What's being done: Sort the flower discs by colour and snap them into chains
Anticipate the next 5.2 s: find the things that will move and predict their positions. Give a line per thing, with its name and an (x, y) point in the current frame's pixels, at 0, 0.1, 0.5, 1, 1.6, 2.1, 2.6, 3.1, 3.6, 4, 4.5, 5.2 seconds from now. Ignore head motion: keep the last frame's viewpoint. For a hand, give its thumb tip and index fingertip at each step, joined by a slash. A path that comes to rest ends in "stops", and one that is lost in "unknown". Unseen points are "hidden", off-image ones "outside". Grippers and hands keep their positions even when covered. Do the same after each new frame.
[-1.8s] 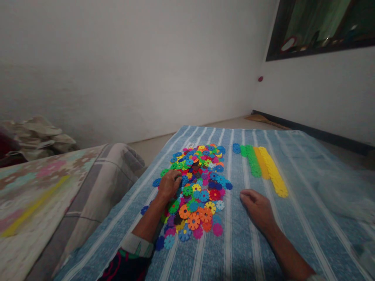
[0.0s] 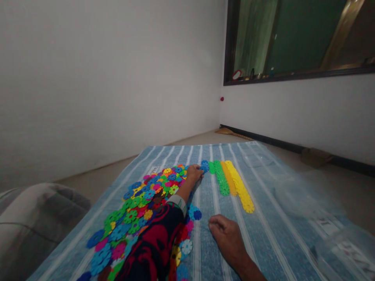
light blue flower disc: (199, 168) (200, 168) (204, 167) (205, 167) (205, 167) (208, 172) stops
right hand: (212, 225)/(207, 229) (211, 225)/(208, 229) (211, 224)/(208, 229) (212, 225)/(208, 229) (211, 225)/(207, 228) (213, 226)/(210, 228) (216, 227)/(214, 226) (217, 227)/(215, 226) (217, 227)/(215, 226) (217, 229)/(216, 229) (161, 267)/(158, 257) (153, 267)/(160, 261)

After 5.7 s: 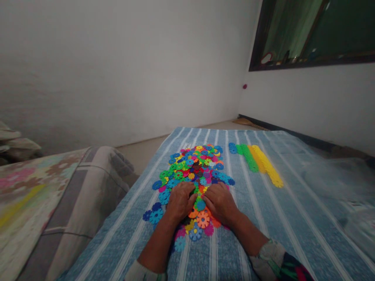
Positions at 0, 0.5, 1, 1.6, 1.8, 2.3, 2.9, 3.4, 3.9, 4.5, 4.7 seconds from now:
green flower disc: hidden hidden hidden hidden (201, 173) (225, 185) (230, 185) (229, 186) (219, 193) stops
left hand: (195, 194)/(197, 190) (193, 193)/(193, 193) (192, 193)/(193, 193) (192, 191)/(192, 193) (192, 192)/(192, 193) (195, 193)/(196, 195) (211, 202)/(210, 198) (209, 200)/(208, 202) (212, 196)/(210, 201) (216, 198)/(213, 199) (215, 198)/(214, 199)
right hand: (204, 197)/(206, 201) (200, 194)/(200, 192) (202, 182)/(202, 182) (201, 181)/(200, 181) (201, 178)/(200, 181) (227, 181)/(225, 187) (231, 182)/(228, 186) (230, 182)/(227, 186) (221, 191)/(218, 193) (219, 194)/(216, 195) (219, 194)/(216, 196)

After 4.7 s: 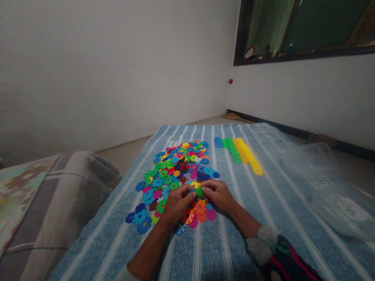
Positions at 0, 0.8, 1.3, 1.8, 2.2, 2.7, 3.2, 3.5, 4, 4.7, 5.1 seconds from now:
green flower disc: (199, 191) (197, 191) (200, 187) (224, 152) (225, 143) stops
left hand: (197, 194)/(197, 195) (196, 194)/(196, 198) (191, 189)/(191, 192) (185, 187)/(185, 189) (183, 188)/(185, 189) (184, 189)/(185, 191) (183, 188)/(185, 190) stops
right hand: (202, 190)/(200, 192) (200, 193)/(199, 194) (202, 187)/(201, 188) (226, 154)/(224, 154) (229, 146)/(226, 145) (228, 145)/(225, 145) (229, 144)/(226, 143) (219, 151)/(218, 151) (212, 195)/(208, 198) stops

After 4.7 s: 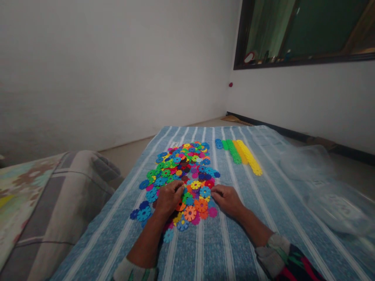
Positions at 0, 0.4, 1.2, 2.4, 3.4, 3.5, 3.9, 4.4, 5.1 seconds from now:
yellow flower disc: (196, 185) (196, 185) (196, 185) (200, 182) (241, 169) (257, 169) (259, 170) stops
left hand: (183, 186)/(185, 188) (183, 186)/(185, 187) (180, 185)/(182, 186) (197, 186)/(197, 187) (201, 189)/(202, 188) (200, 188)/(200, 188) (195, 185)/(194, 186) (195, 186)/(195, 187) (209, 202)/(205, 199)
right hand: (213, 194)/(209, 197) (213, 194)/(209, 196) (213, 194)/(209, 196) (212, 192)/(207, 193) (243, 172)/(238, 174) (258, 168)/(253, 170) (262, 169)/(257, 169) (265, 170)/(260, 166) (243, 175)/(240, 173)

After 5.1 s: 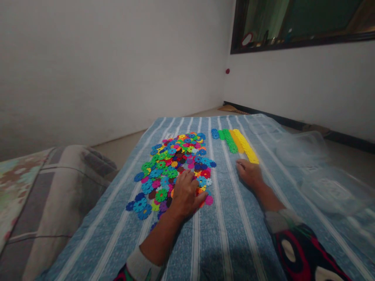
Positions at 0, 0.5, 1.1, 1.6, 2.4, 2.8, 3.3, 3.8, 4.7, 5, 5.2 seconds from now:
yellow flower disc: (201, 190) (199, 185) (197, 180) (208, 180) (256, 161) (256, 163) stops
left hand: (204, 192)/(200, 189) (199, 186)/(198, 184) (192, 177)/(196, 179) (202, 182)/(205, 183) (199, 181)/(200, 183) (199, 182)/(200, 184) (200, 188)/(202, 182) (194, 184)/(194, 180) (197, 175)/(196, 177) (196, 177)/(194, 176) (193, 176)/(193, 176)
right hand: (238, 164)/(235, 162) (238, 165)/(234, 163) (223, 171)/(219, 171) (214, 177)/(211, 179) (260, 159)/(255, 160) (261, 159)/(256, 158) (225, 168)/(221, 166) (206, 188)/(204, 181) (200, 195)/(199, 194) (202, 192)/(201, 194) (204, 185)/(203, 188)

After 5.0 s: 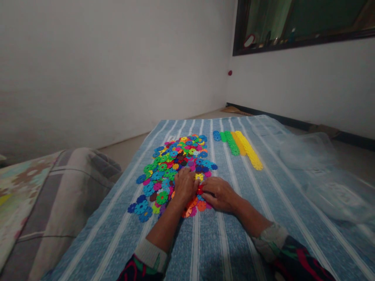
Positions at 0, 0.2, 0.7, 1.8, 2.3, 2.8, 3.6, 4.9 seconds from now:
yellow flower disc: (199, 177) (198, 178) (210, 179) (262, 168) (261, 169) stops
left hand: (197, 180)/(196, 179) (194, 179)/(194, 179) (206, 179)/(205, 183) (202, 181)/(203, 181) (200, 183)/(202, 184) (202, 189)/(203, 191) (207, 195)/(206, 199) (202, 193)/(201, 192)
right hand: (203, 195)/(202, 197) (205, 188)/(204, 191) (211, 179)/(207, 182) (265, 164)/(260, 166) (260, 171)/(263, 169) (259, 168)/(263, 167) (232, 176)/(231, 176) (232, 174)/(231, 175)

